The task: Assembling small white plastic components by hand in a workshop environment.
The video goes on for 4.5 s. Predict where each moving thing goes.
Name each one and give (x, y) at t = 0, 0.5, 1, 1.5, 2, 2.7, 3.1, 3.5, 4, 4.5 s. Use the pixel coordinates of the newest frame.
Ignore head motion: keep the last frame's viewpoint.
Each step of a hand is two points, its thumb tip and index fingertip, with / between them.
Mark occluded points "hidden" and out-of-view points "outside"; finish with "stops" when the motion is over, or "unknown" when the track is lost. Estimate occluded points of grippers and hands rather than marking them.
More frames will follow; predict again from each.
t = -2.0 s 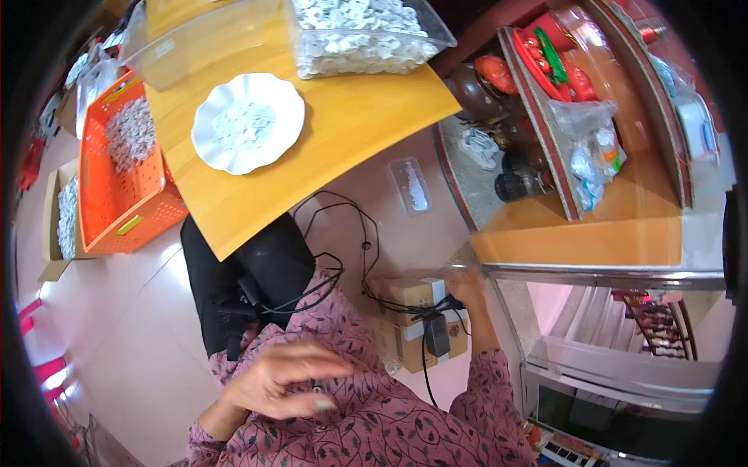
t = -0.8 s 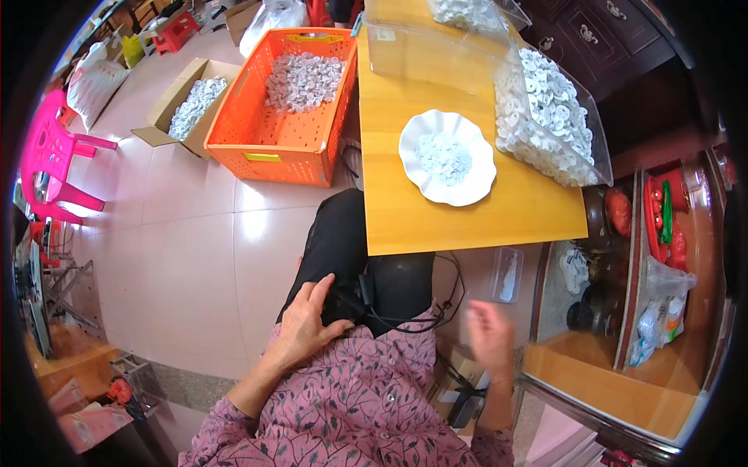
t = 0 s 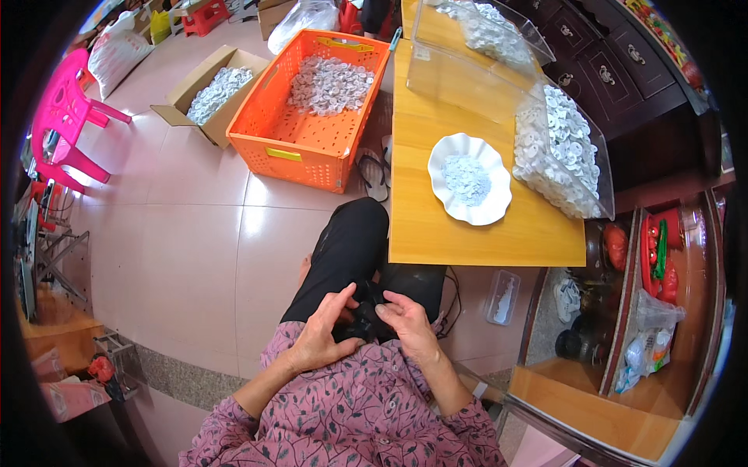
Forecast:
black wrist camera with strap: (374, 313) (483, 300) (603, 329) (604, 337) (493, 292) (452, 297) (451, 284) (455, 278) (466, 276) (472, 272)
black wrist camera with strap: (348, 321) (353, 312) (362, 271) (351, 289) (335, 287) stops
left hand: (359, 344)/(356, 285) (344, 334)/(345, 285) (350, 281)/(344, 230) (332, 311)/(342, 257) (322, 299)/(330, 261) (431, 318)/(430, 291) (438, 308)/(425, 290) (440, 297)/(438, 284) (447, 313)/(446, 285) (458, 311)/(461, 279)
right hand: (378, 308)/(382, 293) (485, 328)/(492, 291) (593, 352)/(608, 329) (588, 362)/(605, 333) (488, 322)/(503, 288) (452, 323)/(471, 287) (463, 302)/(481, 279) (442, 309)/(440, 298) (439, 302)/(444, 293) (453, 295)/(455, 281)

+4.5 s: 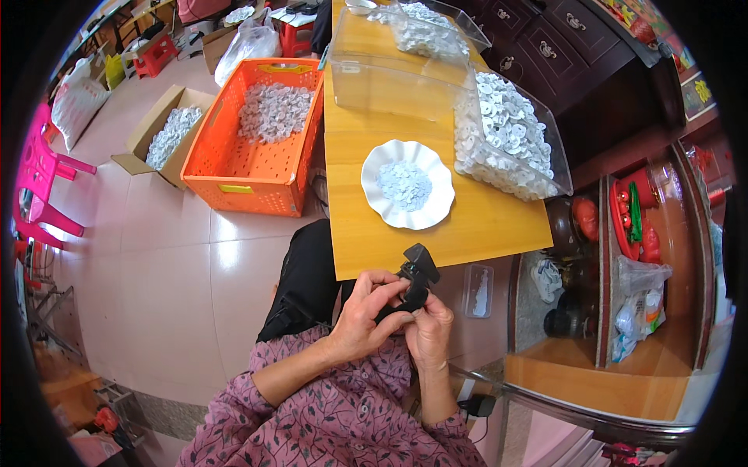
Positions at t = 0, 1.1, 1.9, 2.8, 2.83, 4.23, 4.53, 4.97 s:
black wrist camera with strap: (415, 278) (438, 292) (448, 293) (440, 287) (439, 287) (399, 296) (398, 296) (395, 304)
left hand: (411, 317)/(407, 286) (401, 299)/(406, 267) (424, 295)/(436, 269) (421, 310)/(418, 286) (419, 308)/(415, 286) (386, 317)/(388, 313) (387, 307)/(382, 306) (377, 310)/(379, 305)
right hand: (406, 302)/(406, 288) (474, 297)/(453, 284) (482, 296)/(471, 281) (459, 298)/(457, 296) (456, 299)/(454, 296) (394, 326)/(395, 313) (383, 333)/(390, 313) (385, 330)/(385, 321)

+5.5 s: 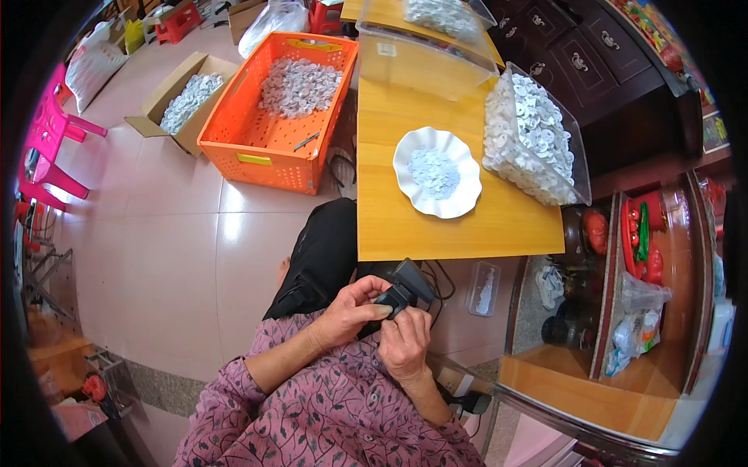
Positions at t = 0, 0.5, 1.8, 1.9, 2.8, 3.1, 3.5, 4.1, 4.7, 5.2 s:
black wrist camera with strap: (404, 288) (405, 286) (397, 286) (398, 286) (428, 293) (442, 287) (450, 289) (443, 294) (421, 296) (406, 304)
left hand: (388, 311)/(392, 291) (381, 305)/(388, 290) (388, 295)/(378, 289) (388, 293)/(378, 288) (408, 309)/(417, 264) (426, 302)/(433, 265) (440, 306)/(444, 272) (425, 290)/(438, 278) (393, 292)/(405, 279) (259, 271)/(265, 269)
right hand: (388, 320)/(388, 314) (389, 318)/(391, 317) (387, 323)/(381, 309) (387, 324)/(381, 309) (460, 316)/(456, 296) (456, 308)/(460, 285) (459, 303)/(467, 287) (455, 291)/(460, 265) (432, 293)/(437, 269) (406, 302)/(405, 285)

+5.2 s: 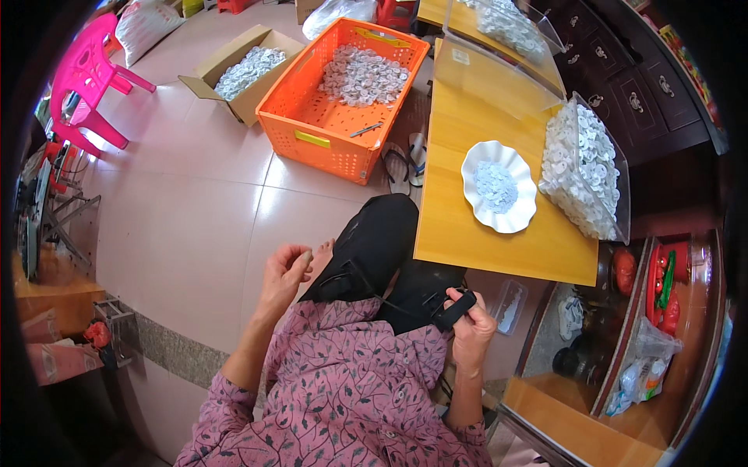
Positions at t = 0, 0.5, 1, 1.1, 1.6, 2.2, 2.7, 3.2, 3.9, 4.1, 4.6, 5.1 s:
black wrist camera with strap: (448, 308) (420, 286) (404, 281) (401, 276) (393, 277) (378, 270) (374, 265) (352, 263) (350, 243) (349, 243) (347, 266) (356, 270)
left hand: (305, 251)/(311, 249) (390, 325)/(397, 292) (383, 285)/(387, 257) (386, 286)/(390, 260) (382, 290)/(380, 287) (383, 258)/(391, 245) (385, 264)/(393, 238) (382, 245)/(348, 191) (388, 212)/(321, 175) (386, 191)/(321, 164) (336, 147)/(354, 148) (356, 156)/(376, 158)
right hand: (448, 306)/(451, 290) (440, 285)/(438, 267) (405, 289)/(419, 265) (404, 286)/(414, 260) (390, 290)/(400, 256) (393, 289)/(395, 258) (386, 290)/(385, 265) (376, 292)/(373, 260) (375, 264)/(372, 247) (368, 265)/(371, 248) (372, 295)/(393, 261) (362, 281)/(375, 253)

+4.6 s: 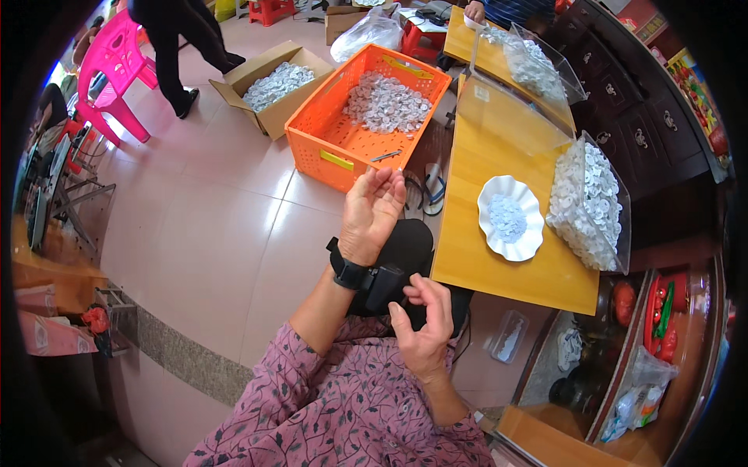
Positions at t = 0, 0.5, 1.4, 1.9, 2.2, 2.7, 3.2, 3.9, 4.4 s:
black wrist camera with strap: (368, 281) (379, 285) (382, 295) (327, 318) (298, 324) (316, 318) (324, 319) (360, 327) (369, 328)
black wrist camera with strap: hidden hidden hidden (365, 296) (365, 296) (357, 300) (409, 308) (478, 320) (492, 317)
left hand: (368, 170)/(385, 173) (387, 181)/(404, 184) (389, 185)/(417, 187) (344, 207)/(368, 206) (328, 241)/(333, 241) (339, 219)/(355, 220) (381, 241)/(393, 240) (445, 313)/(462, 295) (468, 313)/(475, 298)
right hand: (392, 309)/(415, 278) (384, 295)/(397, 271) (386, 310)/(400, 281) (411, 311)/(414, 294) (379, 316)/(388, 284) (371, 312)/(366, 278) (407, 320)/(425, 286) (458, 329)/(500, 296) (474, 335)/(495, 301)

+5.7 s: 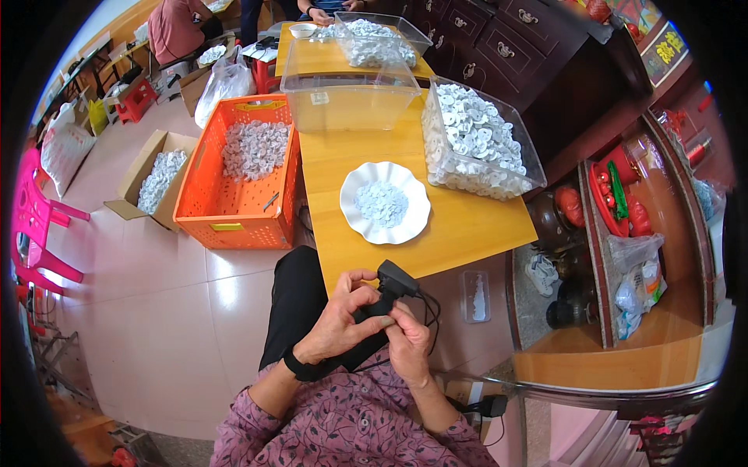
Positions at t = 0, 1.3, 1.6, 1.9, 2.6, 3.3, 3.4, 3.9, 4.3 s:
black wrist camera with strap: (304, 367) (329, 375) (330, 374) (333, 373) (339, 376) (346, 379) (351, 382) (361, 381) (357, 380)
black wrist camera with strap: (389, 288) (439, 288) (446, 290) (447, 297) (460, 324) (467, 341) (471, 347) (478, 341) (472, 337)
left hand: (387, 324)/(379, 310) (417, 331)/(410, 314) (423, 338)/(421, 319) (422, 338)/(421, 322) (435, 354)/(438, 338) (449, 359)/(451, 346) (453, 359)/(457, 346) (459, 354)/(459, 336) (450, 354)/(452, 343)
right hand: (387, 320)/(379, 307) (416, 307)/(426, 283) (436, 305)/(434, 286) (449, 305)/(437, 273) (441, 326)/(477, 267) (482, 331)/(478, 253) (492, 337)/(480, 256) (508, 329)/(490, 257) (490, 325)/(489, 257)

